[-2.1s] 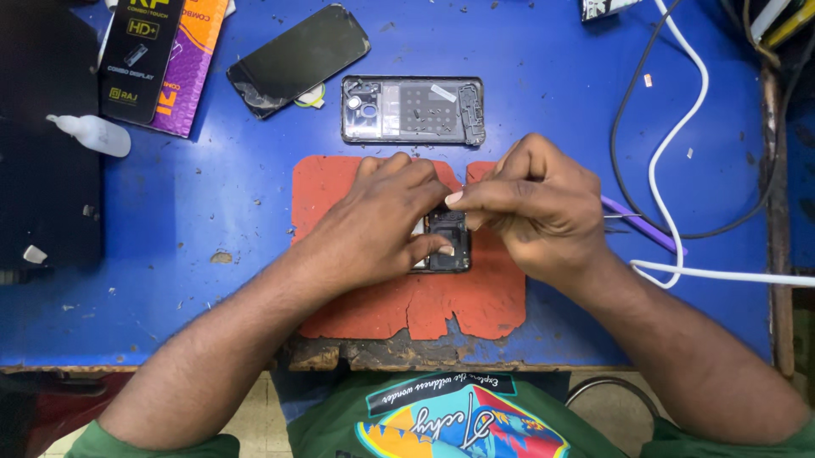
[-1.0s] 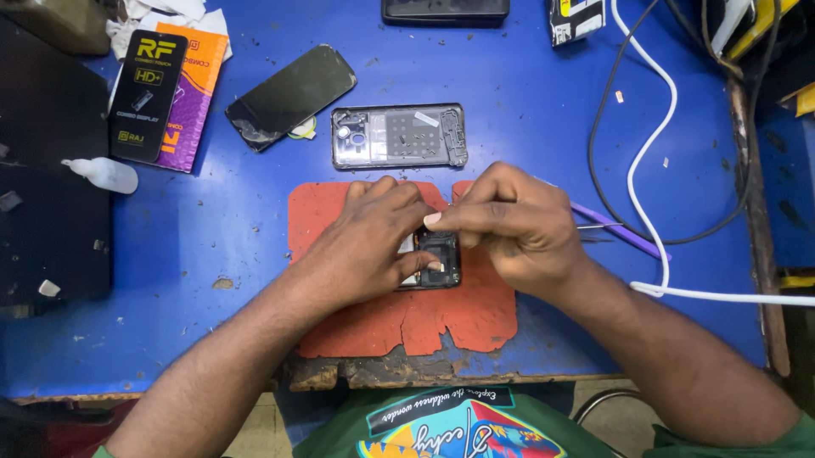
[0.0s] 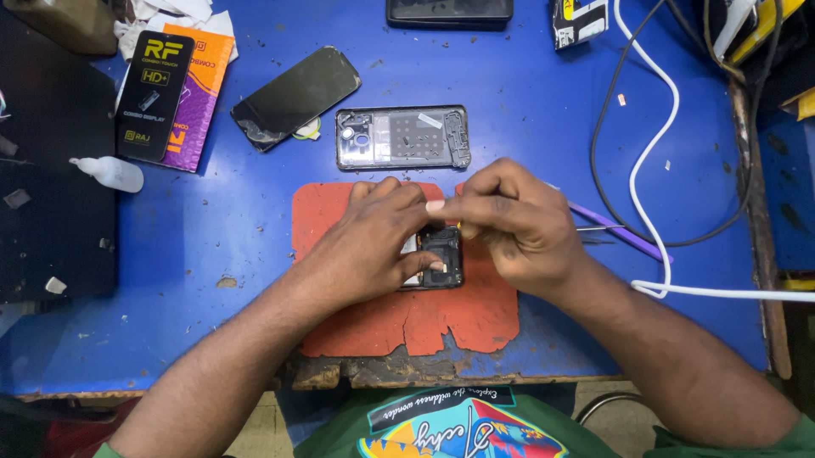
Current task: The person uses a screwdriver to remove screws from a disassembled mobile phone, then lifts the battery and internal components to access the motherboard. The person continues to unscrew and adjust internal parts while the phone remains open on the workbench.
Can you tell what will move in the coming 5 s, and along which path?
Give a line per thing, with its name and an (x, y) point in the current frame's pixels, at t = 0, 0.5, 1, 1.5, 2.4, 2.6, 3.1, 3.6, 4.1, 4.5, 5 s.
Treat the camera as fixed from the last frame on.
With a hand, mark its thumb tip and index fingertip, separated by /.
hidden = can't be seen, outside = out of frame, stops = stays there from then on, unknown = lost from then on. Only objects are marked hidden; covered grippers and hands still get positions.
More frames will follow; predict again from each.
gold precision screwdriver: (458, 225) (460, 226) (459, 222) (484, 206) (479, 233) (460, 250) (454, 246) (449, 247) hidden hidden hidden
left hand: (436, 270)/(442, 221) (435, 270)/(440, 227) (433, 267)/(435, 228) (438, 229)/(436, 216) (419, 296)/(419, 222) stops
right hand: (468, 221)/(439, 199) (462, 220)/(438, 197) (473, 214)/(440, 192) (495, 198)/(487, 165) (481, 222)/(478, 194) (465, 243)/(458, 219) (462, 238)/(448, 219) (477, 255)/(437, 254) (456, 260)/(424, 255) (462, 254)/(441, 264) (469, 251)/(440, 250)

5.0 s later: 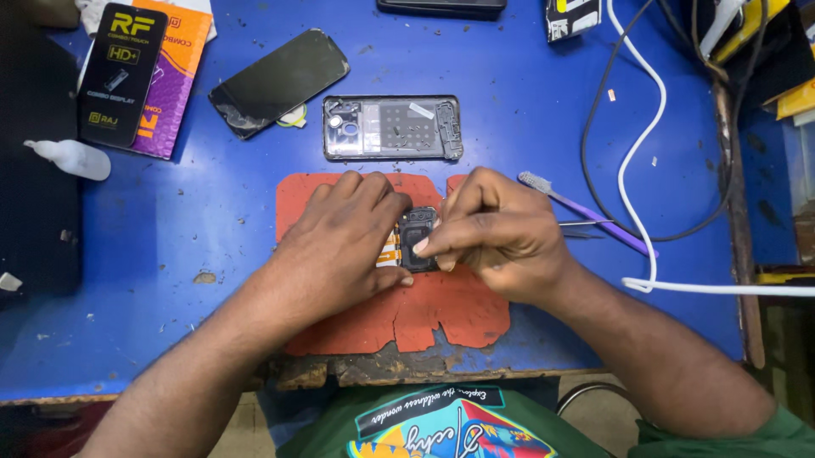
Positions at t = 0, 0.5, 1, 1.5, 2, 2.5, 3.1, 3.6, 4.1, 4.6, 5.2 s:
opened phone with exposed battery: (396, 242) (395, 241) (396, 239) (398, 239) (397, 239) (406, 232) (407, 258) (406, 258) (407, 258) (407, 242) (416, 228)
left hand: (403, 287)/(404, 211) (405, 288)/(406, 207) (403, 264)/(404, 213) (405, 263)/(404, 213) (407, 262)/(403, 212) (409, 249)/(415, 219) (411, 251)/(416, 231) (408, 249)/(410, 240) (405, 251)/(413, 238) (406, 255)/(410, 243) (404, 259)/(413, 240)
right hand: (456, 245)/(426, 246) (457, 251)/(416, 252) (454, 252)/(414, 250) (459, 253)/(413, 247) (453, 253)/(414, 243) (453, 239)/(409, 238) (462, 243)/(412, 222) (452, 238)/(425, 211) (454, 244)/(414, 226) (458, 270)/(411, 275) (439, 278)/(409, 268)

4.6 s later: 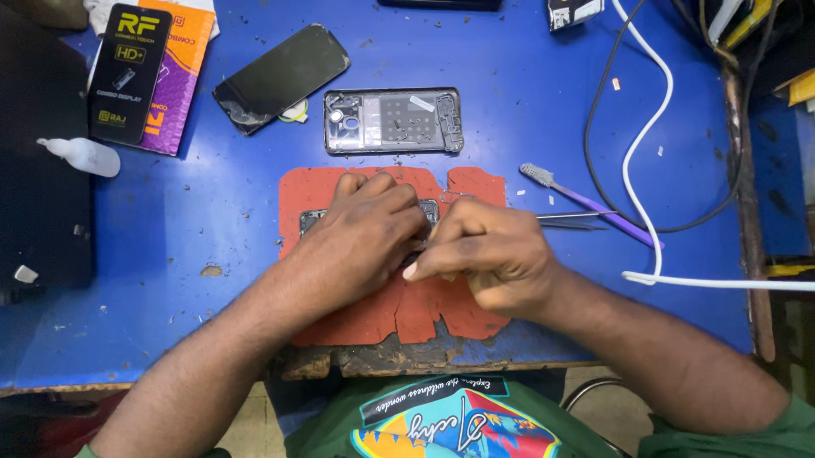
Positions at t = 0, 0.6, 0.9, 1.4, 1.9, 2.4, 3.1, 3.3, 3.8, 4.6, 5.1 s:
gold precision screwdriver: (430, 244) (433, 237) (433, 235) hidden hidden hidden hidden hidden hidden (467, 207) (515, 152)
opened phone with exposed battery: (415, 235) (424, 221) (423, 221) (423, 215) (425, 213) (422, 213) (422, 225) (423, 224) (422, 225) (410, 247) (372, 234)
left hand: (413, 248)/(417, 236) (412, 252)/(421, 233) (412, 252)/(422, 233) (410, 249)/(416, 233) (417, 252)/(417, 230) (413, 255)/(418, 237) (409, 243)/(421, 232) (406, 244)/(419, 230) (404, 244)/(420, 232) (425, 232)/(421, 219) (391, 117)/(393, 108)
right hand: (466, 263)/(419, 267) (447, 270)/(418, 259) (455, 263)/(418, 256) (468, 262)/(411, 257) (469, 263)/(411, 262) (469, 258)/(412, 253) (463, 254)/(411, 249) (469, 248)/(412, 250) (468, 255)/(407, 250) (479, 200)/(481, 176) (518, 134)/(510, 102)

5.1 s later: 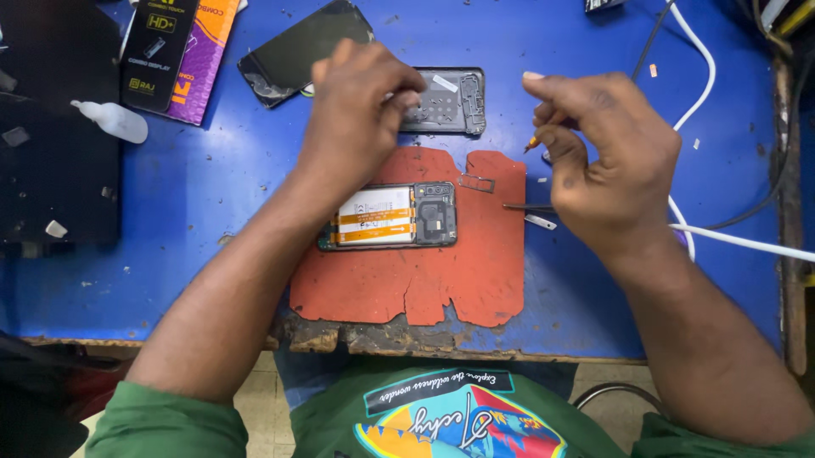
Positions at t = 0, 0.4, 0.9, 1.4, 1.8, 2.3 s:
gold precision screwdriver: (539, 135) (547, 124) (560, 149) stops
opened phone with exposed battery: (388, 216) (403, 225) (415, 213) (422, 205) stops
left hand: (414, 99)/(415, 89) (413, 259)/(402, 190) (407, 247)/(400, 179) (393, 212)/(396, 189) stops
right hand: (543, 117)/(536, 82) (543, 136)/(537, 97) (501, 156)/(501, 138) (461, 209)/(465, 198) (461, 207)/(463, 192) (459, 204)/(464, 189)

